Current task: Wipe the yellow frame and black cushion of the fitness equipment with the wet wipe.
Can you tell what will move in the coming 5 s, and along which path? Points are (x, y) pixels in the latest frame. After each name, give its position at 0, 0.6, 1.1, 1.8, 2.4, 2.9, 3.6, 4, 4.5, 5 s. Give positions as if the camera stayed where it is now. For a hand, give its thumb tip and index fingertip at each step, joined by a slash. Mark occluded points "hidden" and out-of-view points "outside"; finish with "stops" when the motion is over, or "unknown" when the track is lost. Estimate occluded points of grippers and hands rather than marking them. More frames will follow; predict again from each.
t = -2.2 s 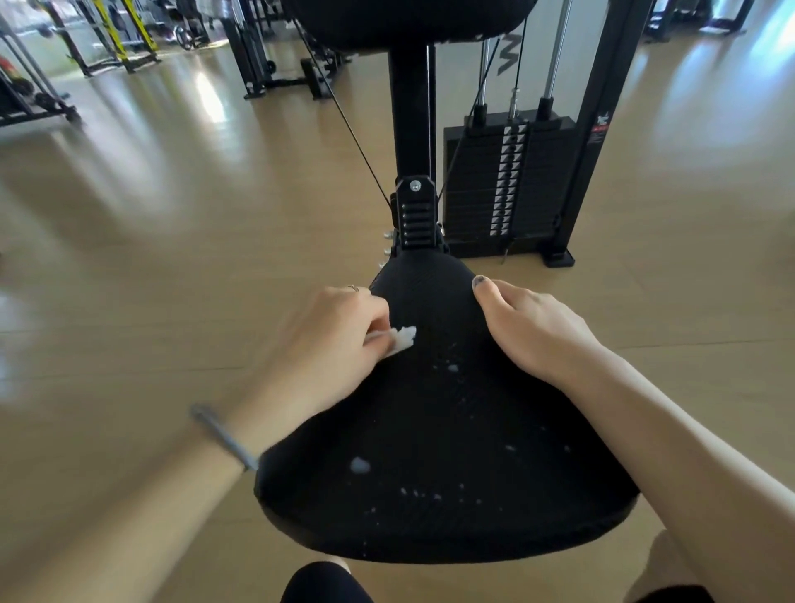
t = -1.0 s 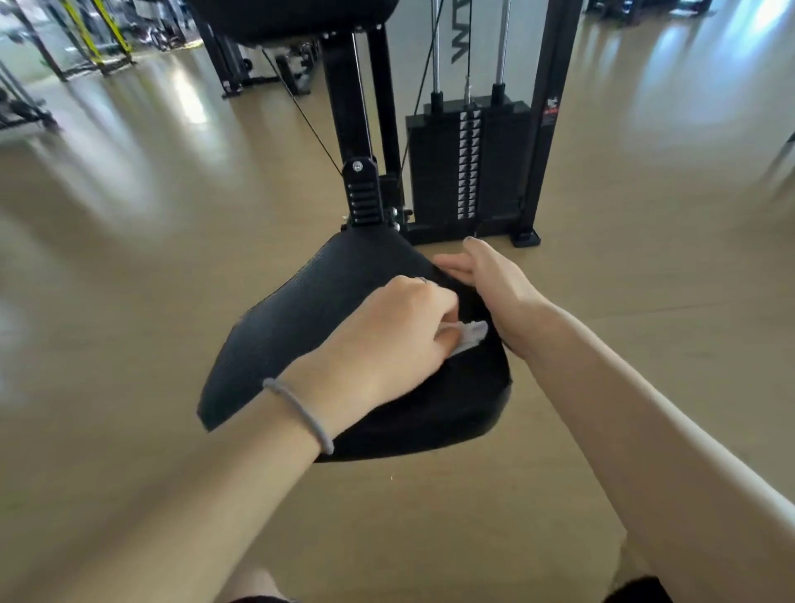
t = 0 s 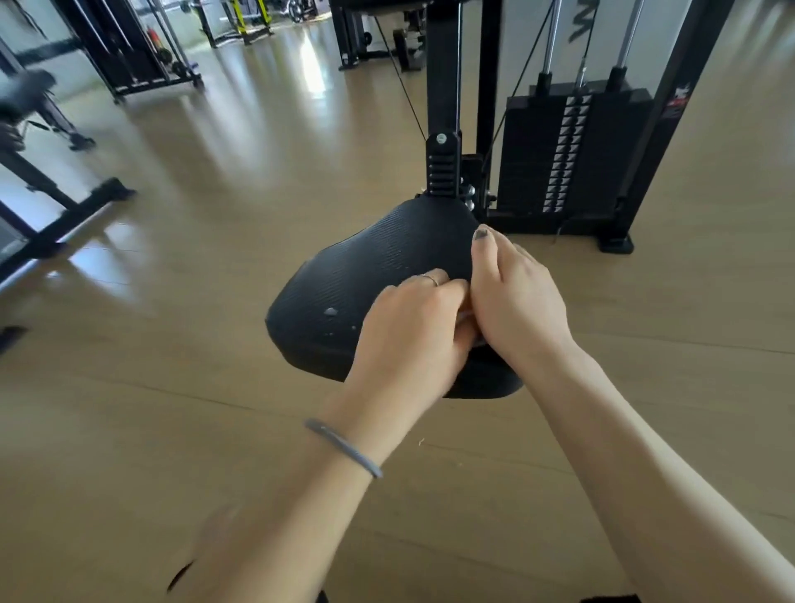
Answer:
white wet wipe: (467, 318) (391, 319) (378, 332) (279, 324) (378, 344) (553, 371) (474, 308) (493, 257) (438, 263) (392, 240)
left hand: (472, 308)/(459, 325) (377, 306)/(359, 327) (357, 323)/(342, 351) (262, 328)/(277, 348) (358, 345)/(359, 369) (511, 342)/(505, 371) (470, 294)/(465, 303) (475, 240)/(476, 250) (440, 261)/(457, 256) (321, 234)/(336, 251)
right hand: (487, 234)/(463, 265) (454, 243)/(452, 283) (446, 245)/(445, 282) (443, 248)/(447, 289) (480, 239)/(472, 287) (542, 239)/(500, 244) (570, 248)/(522, 238) (529, 244)/(485, 255) (454, 249)/(441, 222) (390, 246)/(386, 241)

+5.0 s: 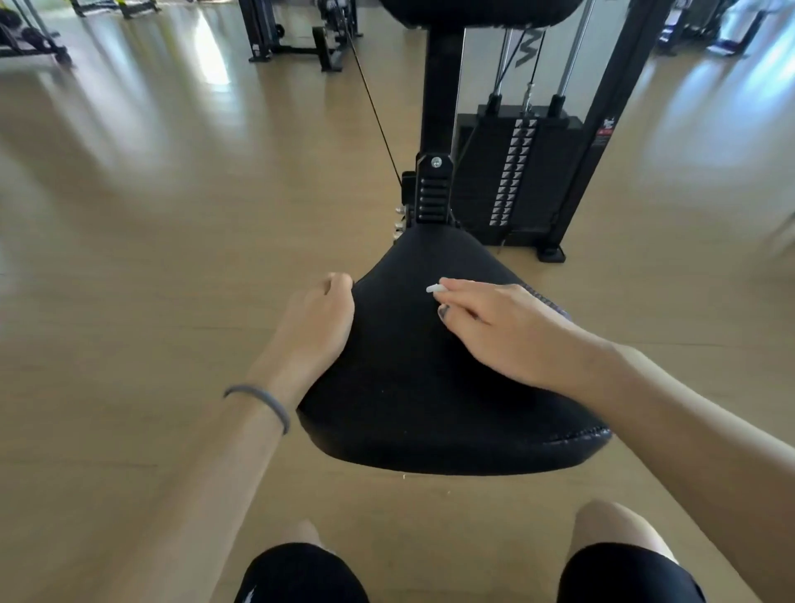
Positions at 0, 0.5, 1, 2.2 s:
white wet wipe: (436, 290) (360, 327) (328, 333) (449, 285)
left hand: (336, 280)/(353, 298) (338, 280)/(345, 311) (297, 282)/(359, 305) (319, 284)/(364, 315)
right hand: (441, 299)/(421, 287) (376, 342)/(355, 309) (358, 345)/(338, 309) (455, 301)/(445, 275)

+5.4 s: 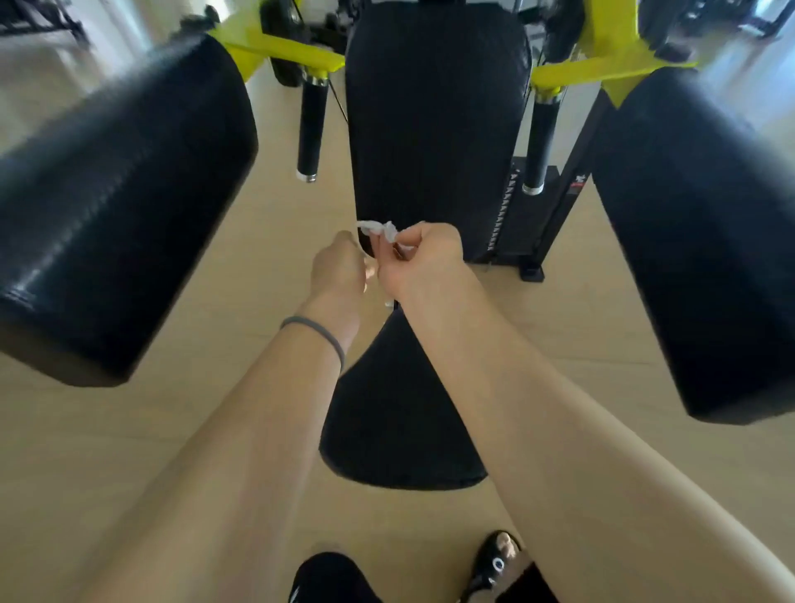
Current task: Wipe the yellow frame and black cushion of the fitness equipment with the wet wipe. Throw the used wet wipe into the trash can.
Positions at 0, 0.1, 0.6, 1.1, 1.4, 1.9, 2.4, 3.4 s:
white wet wipe: (383, 233) (381, 227) (739, 85) outside outside outside outside outside
left hand: (352, 248)/(377, 248) (351, 227)/(388, 229) (698, 56)/(691, 66) outside outside outside outside outside
right hand: (403, 228)/(401, 227) (396, 241)/(399, 226) (718, 74)/(688, 67) unknown

